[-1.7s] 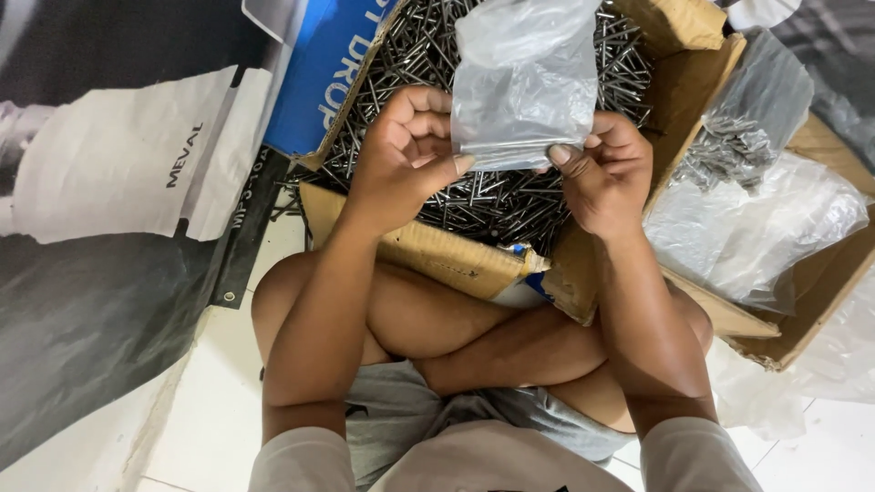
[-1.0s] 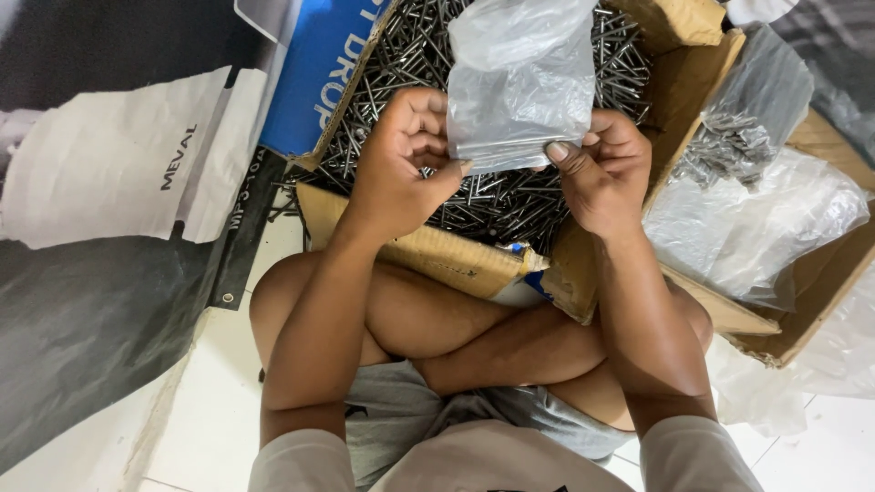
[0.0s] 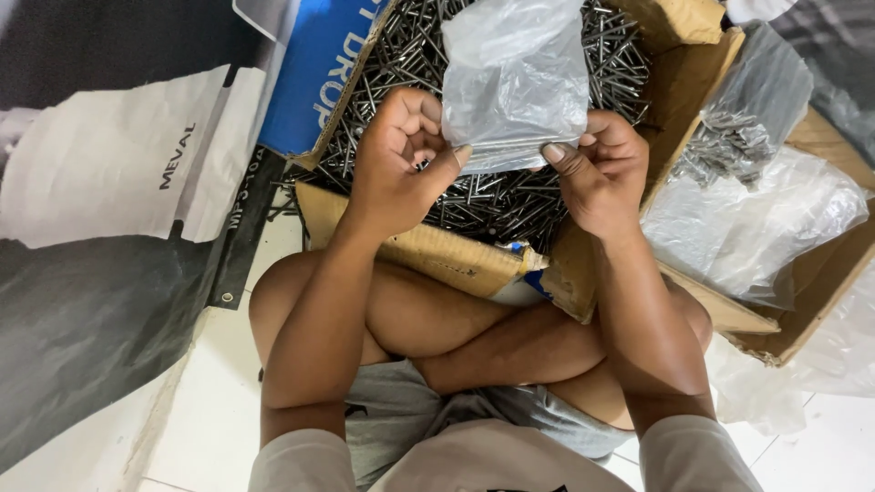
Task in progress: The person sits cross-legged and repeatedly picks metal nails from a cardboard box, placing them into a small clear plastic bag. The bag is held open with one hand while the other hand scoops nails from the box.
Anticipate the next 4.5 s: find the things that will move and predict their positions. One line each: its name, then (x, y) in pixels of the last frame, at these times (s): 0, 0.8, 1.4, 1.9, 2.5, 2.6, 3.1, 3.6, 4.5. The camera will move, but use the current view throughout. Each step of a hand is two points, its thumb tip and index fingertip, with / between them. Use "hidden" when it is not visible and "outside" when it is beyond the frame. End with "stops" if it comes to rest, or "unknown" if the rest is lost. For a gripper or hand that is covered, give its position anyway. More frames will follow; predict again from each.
small clear plastic bag: (514, 89) (488, 147) (502, 152) (522, 158) (503, 144) (506, 146) (492, 146) (501, 143) (508, 141)
metal nail: hidden hidden hidden hidden (540, 169) (533, 146) (499, 163) hidden hidden
left hand: (465, 151)/(445, 126) (464, 174)/(482, 117) (460, 138)/(455, 132) (488, 146)/(472, 132) (467, 129)/(456, 125) (466, 130)/(455, 125) (469, 134)/(462, 130) (458, 134)/(453, 131) (463, 138)/(459, 128)
right hand: (547, 150)/(566, 129) (512, 162)/(517, 156) (548, 159)/(540, 133) (531, 164)/(536, 156) (569, 147)/(558, 149) (575, 141)/(556, 141) (503, 165)/(501, 159) (541, 127)/(561, 107) (543, 146)/(540, 116)

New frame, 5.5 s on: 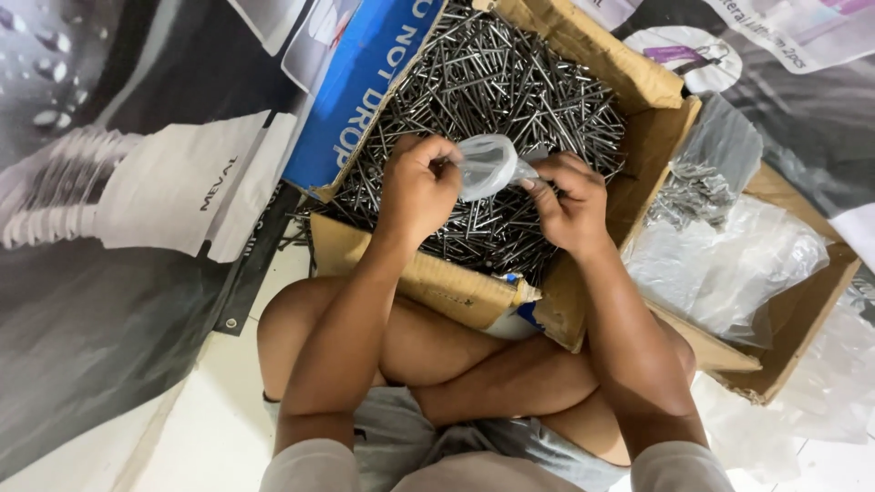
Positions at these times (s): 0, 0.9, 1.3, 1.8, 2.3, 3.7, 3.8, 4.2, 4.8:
small clear plastic bag: (489, 168) (493, 174) (495, 170) (501, 178) (503, 179) (498, 185) (502, 184) (494, 176) (494, 175)
metal nail: hidden hidden hidden hidden (558, 169) (503, 186) (496, 183) hidden hidden
left hand: (452, 174)/(460, 165) (451, 172)/(466, 164) (469, 164)/(453, 145) (466, 171)/(459, 162) (482, 173)/(465, 152) (477, 182)/(471, 165) (474, 179)/(468, 162) (458, 173)/(455, 160) (479, 168)/(458, 146)
right hand: (521, 176)/(523, 178) (523, 193)/(516, 180) (529, 223)/(526, 197) (544, 217)/(549, 210) (550, 170)/(549, 164) (505, 193)/(511, 187) (520, 185)/(533, 170) (545, 158)/(551, 144) (540, 219)/(530, 200)

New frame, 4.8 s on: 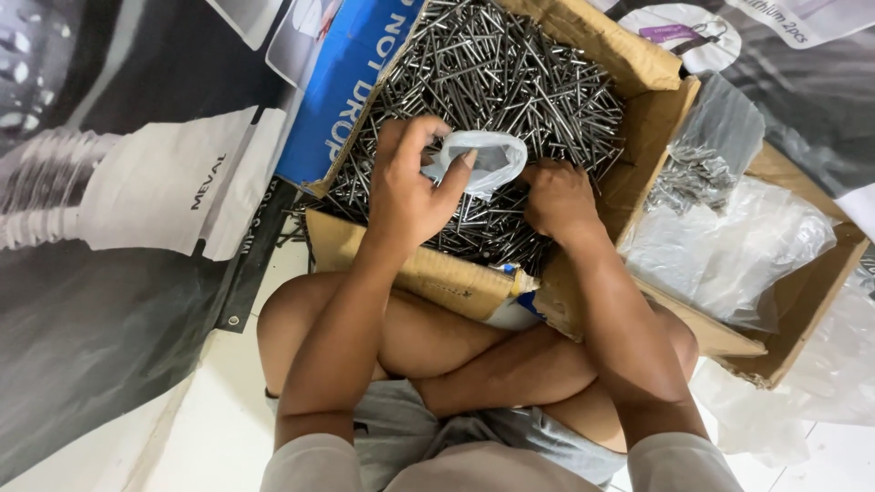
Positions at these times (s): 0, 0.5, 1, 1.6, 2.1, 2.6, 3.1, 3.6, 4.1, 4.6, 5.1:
small clear plastic bag: (483, 163) (484, 161) (488, 160) (494, 175) (492, 171) (488, 159) (490, 158) (480, 155) (496, 168) stops
metal nail: hidden (558, 174) (535, 161) (496, 181) hidden hidden hidden hidden hidden hidden hidden
metal nail: hidden hidden hidden hidden hidden hidden hidden (535, 200) (581, 153) (554, 156) (497, 189)
left hand: (468, 156)/(444, 134) (459, 190)/(466, 164) (464, 194)/(480, 193) (481, 196)/(483, 205) (470, 191)/(471, 202) (461, 176)/(471, 177) (470, 184)/(474, 171) (457, 177)/(466, 174) (468, 191)/(477, 198) (470, 191)/(475, 197) (482, 201)/(478, 210)
right hand: (536, 207)/(526, 188) (551, 182)/(545, 171) (548, 171)/(569, 165) (527, 177)/(514, 170) (518, 162)/(526, 146) (524, 185)/(519, 163) (523, 214)/(519, 212) (532, 215)/(522, 202) (577, 158)/(596, 141) (562, 154)/(588, 155) (497, 189)/(501, 185)

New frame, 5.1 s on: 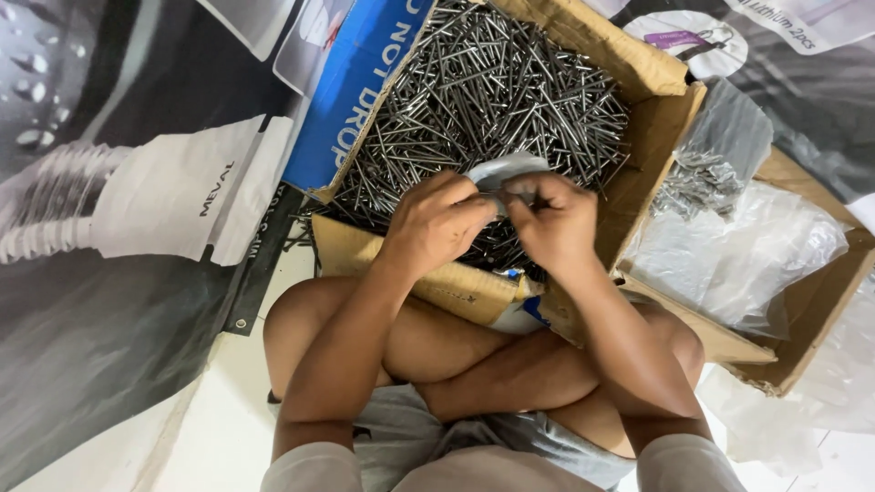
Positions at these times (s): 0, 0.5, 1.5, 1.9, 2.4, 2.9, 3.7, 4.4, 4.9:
small clear plastic bag: (505, 179) (501, 183) (486, 159) (489, 153) (484, 154) (485, 149) (489, 147) (488, 157) (496, 163)
left hand: (488, 208)/(484, 217) (479, 199)/(474, 212) (464, 181)/(459, 178) (458, 172)/(453, 170) (457, 173)/(451, 168) (455, 173)/(452, 171) (456, 172)/(454, 171) (462, 178)/(467, 178) (471, 187)/(469, 185)
right hand: (503, 196)/(507, 192) (518, 180)/(536, 153) (506, 175)/(505, 173) (524, 164)/(525, 160) (517, 175)/(529, 145) (531, 169)/(536, 149) (540, 164)/(552, 146) (520, 207)/(514, 186) (538, 186)/(535, 179)

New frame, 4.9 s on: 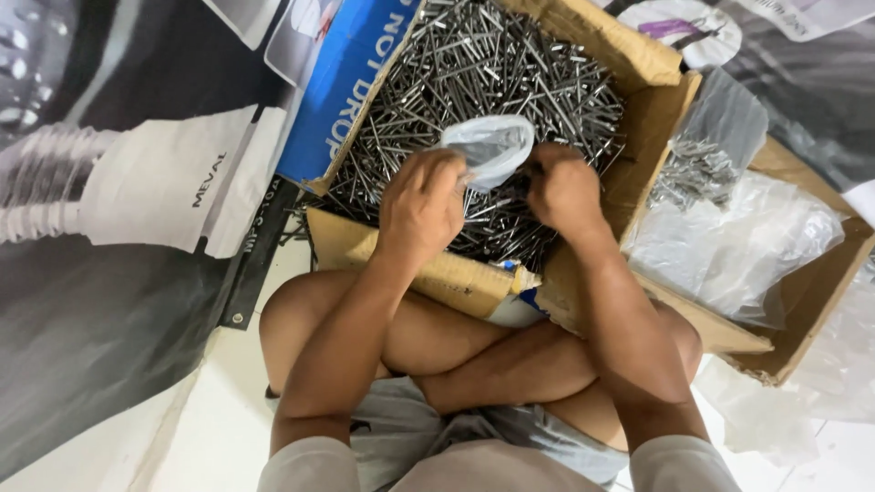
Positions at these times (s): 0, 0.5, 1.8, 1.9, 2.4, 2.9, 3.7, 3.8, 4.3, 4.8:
small clear plastic bag: (488, 150) (483, 158) (475, 148) (478, 144) (459, 163) stops
left hand: (463, 175)/(462, 172) (449, 177)/(463, 172) (455, 168)/(449, 168) (454, 164)/(450, 165) (462, 179)/(441, 154) (464, 175)/(460, 172) (457, 172)/(452, 144) (458, 165)/(451, 139) (458, 169)/(455, 143) (490, 185)/(455, 154)
right hand: (533, 176)/(529, 168) (649, 130)/(666, 132) (479, 196)/(488, 179) (480, 183)/(485, 180) (485, 181)/(485, 170) (497, 169)/(494, 165) (496, 186)/(494, 166) (496, 182)/(495, 162) (492, 172)/(494, 171) (487, 177)/(494, 175)

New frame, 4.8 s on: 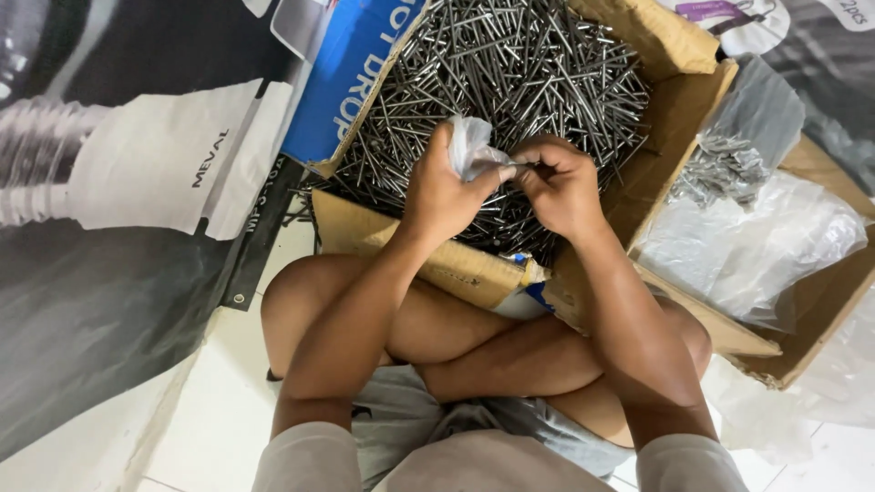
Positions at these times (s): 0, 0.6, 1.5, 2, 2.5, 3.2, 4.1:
small clear plastic bag: (476, 150) (471, 146) (475, 149) (474, 148) (470, 139) (581, 103) (561, 150)
left hand: (509, 175)/(474, 140) (491, 149)/(463, 129) (497, 155)/(472, 145) (490, 152)/(466, 141) (479, 141)/(458, 141) (502, 164)/(460, 104) (503, 168)/(490, 133)
right hand: (505, 166)/(513, 164) (518, 159)/(526, 158) (515, 161)/(516, 163) (513, 157)/(520, 161) (522, 159)/(524, 160) (583, 117)/(587, 112) (529, 146)/(533, 133)

